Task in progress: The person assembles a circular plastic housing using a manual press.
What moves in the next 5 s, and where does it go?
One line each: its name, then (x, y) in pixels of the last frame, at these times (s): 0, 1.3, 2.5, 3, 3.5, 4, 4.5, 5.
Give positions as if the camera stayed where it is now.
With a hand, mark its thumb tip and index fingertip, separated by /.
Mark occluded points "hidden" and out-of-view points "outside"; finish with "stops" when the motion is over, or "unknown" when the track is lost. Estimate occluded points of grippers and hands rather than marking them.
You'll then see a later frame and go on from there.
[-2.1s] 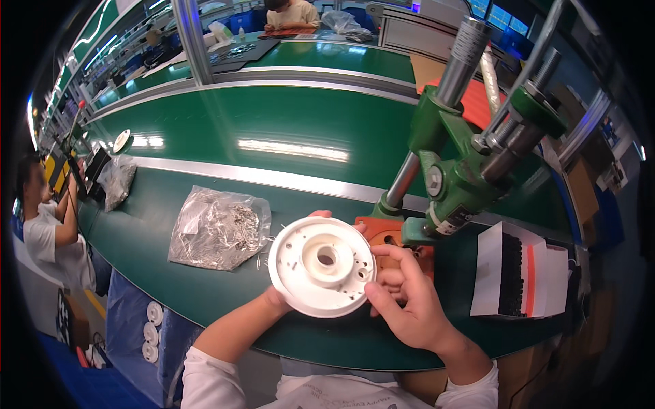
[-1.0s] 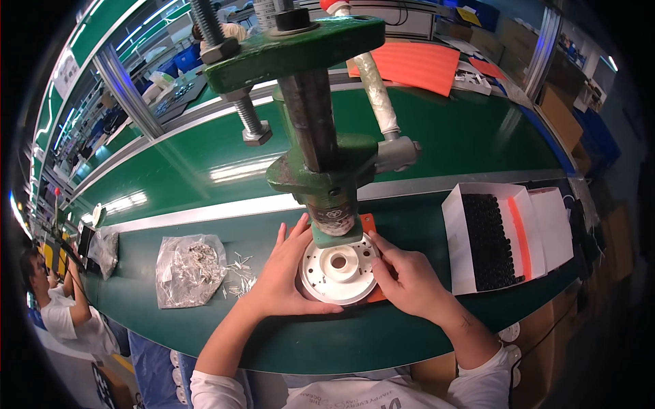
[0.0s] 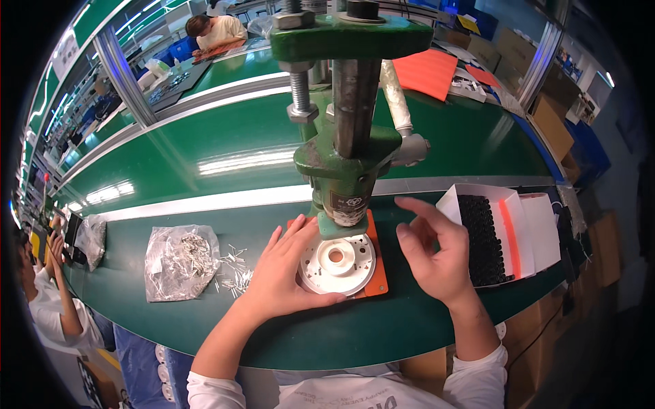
white circular plastic housing: (337, 262) (342, 258) (340, 257) (337, 261) (337, 259) (322, 277) (327, 287) (321, 296)
wrapped press lever with red knob: (395, 97) (395, 97) (405, 98) (376, 39) stops
small black cylindrical part: hidden hidden hidden hidden hidden (419, 275) (375, 280) (358, 286)
left hand: (336, 297)/(317, 223) (347, 294)/(322, 223) (342, 296)/(320, 227) (339, 303)/(315, 223) (342, 296)/(314, 217) (336, 320)/(294, 235) (343, 328)/(292, 252) (344, 335)/(292, 263)
right hand: (396, 232)/(397, 203) (449, 267)/(447, 242) (397, 64)/(386, 77) (502, 215)/(501, 218) (502, 242)/(500, 237) (428, 271)/(424, 248) (378, 278)/(378, 271) (364, 289)/(361, 275)

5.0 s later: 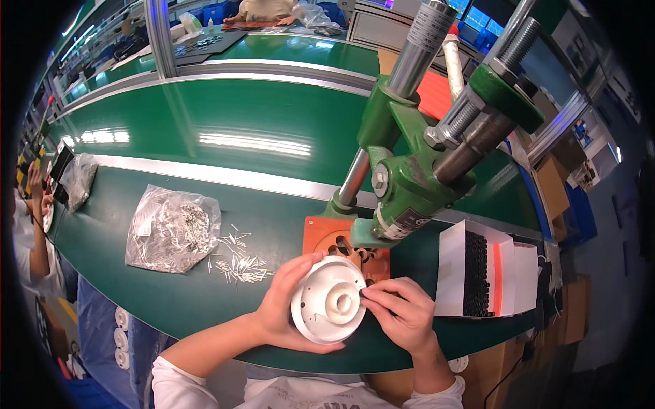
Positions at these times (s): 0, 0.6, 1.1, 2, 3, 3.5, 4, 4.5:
white circular plastic housing: (330, 300) (308, 300) (311, 299) (221, 137) hidden hidden (182, 134) (182, 134)
white circular plastic housing: hidden hidden hidden hidden (447, 361) (458, 367) (395, 393) (217, 305)
small black cylindrical part: (362, 296) (343, 317) (337, 320) hidden hidden hidden hidden hidden
left hand: (339, 341)/(314, 261) (297, 355)/(313, 241) (302, 352)/(314, 239) (232, 149)/(208, 128) (202, 184)/(191, 152) (211, 221)/(207, 200) (306, 407)/(320, 342) (183, 321)/(217, 260)
right hand: (366, 299)/(370, 286) (342, 323)/(347, 310) (343, 323)/(340, 311) (419, 378)/(420, 375) (452, 366)/(457, 362) (455, 368)/(458, 371) outside (264, 273)/(261, 266)

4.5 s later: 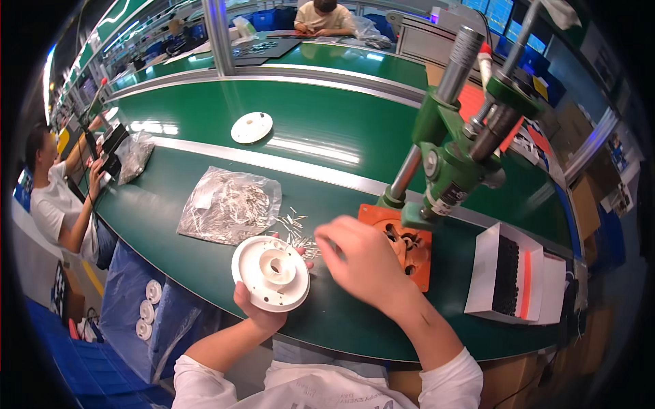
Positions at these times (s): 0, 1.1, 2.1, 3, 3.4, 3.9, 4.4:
white circular plastic housing: (271, 273) (306, 285) (352, 300) (339, 289) (342, 292) (350, 300) (350, 327)
small metal pins: hidden (340, 256) (366, 288) (367, 281) (368, 280) (373, 284) (365, 247)
left hand: (237, 280)/(277, 235) (253, 276)/(346, 262) (299, 296)/(380, 268) (284, 267)/(385, 284) (273, 265)/(375, 282) (310, 277)/(384, 297) (280, 285)/(373, 302)
right hand: (322, 246)/(320, 240) (351, 260)/(348, 247) (372, 291)/(375, 284) (376, 285)/(380, 276) (374, 287)/(380, 277) (386, 298)/(380, 283) (373, 259)/(367, 249)

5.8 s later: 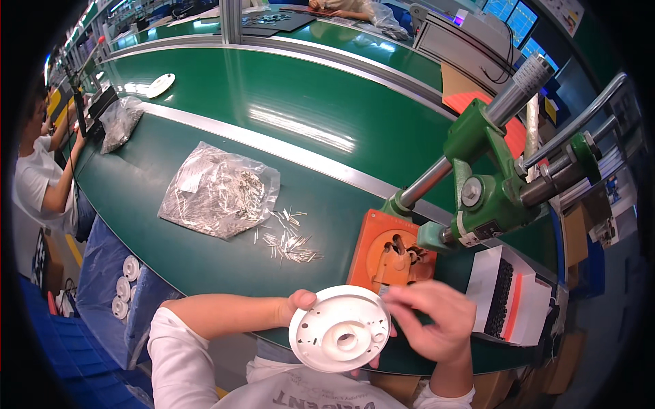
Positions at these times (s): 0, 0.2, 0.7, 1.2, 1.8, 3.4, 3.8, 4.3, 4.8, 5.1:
white circular plastic housing: (340, 328) (344, 317) (346, 309) (348, 313) (352, 314) (349, 311) (344, 323) (355, 332) (375, 307) (393, 280)
small metal pins: (383, 297) (376, 308) (364, 321) (371, 322) (353, 321) (348, 309) hidden hidden hidden hidden
left hand: (306, 298)/(395, 330) (308, 291)/(383, 311) (311, 291)/(370, 291) (304, 331)/(374, 281) (316, 377)/(370, 266) (289, 370)/(373, 276) (247, 355)/(379, 289) (269, 361)/(382, 296) (341, 278)/(365, 297) (351, 286)/(342, 323)
right hand: (390, 303)/(390, 290) (386, 317)/(387, 310) (369, 327)/(379, 319) (374, 326)/(381, 317) (365, 331)/(367, 324) (360, 328)/(352, 314) (385, 335)/(376, 317) (391, 338)/(401, 311) (412, 306)/(398, 307) (425, 280)/(413, 290)

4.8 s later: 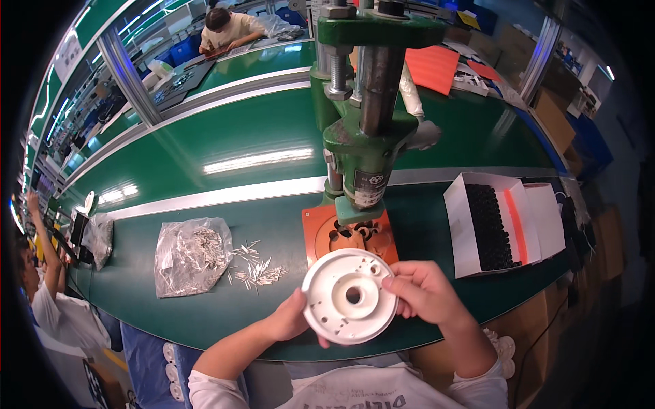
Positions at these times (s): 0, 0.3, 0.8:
white circular plastic housing: (350, 296) (362, 262) (355, 250)
left hand: (295, 284)/(347, 289) (316, 286)/(334, 321) (302, 282)/(313, 303)
right hand: (385, 281)/(375, 286) (393, 248)/(389, 263) (385, 244)/(387, 224)

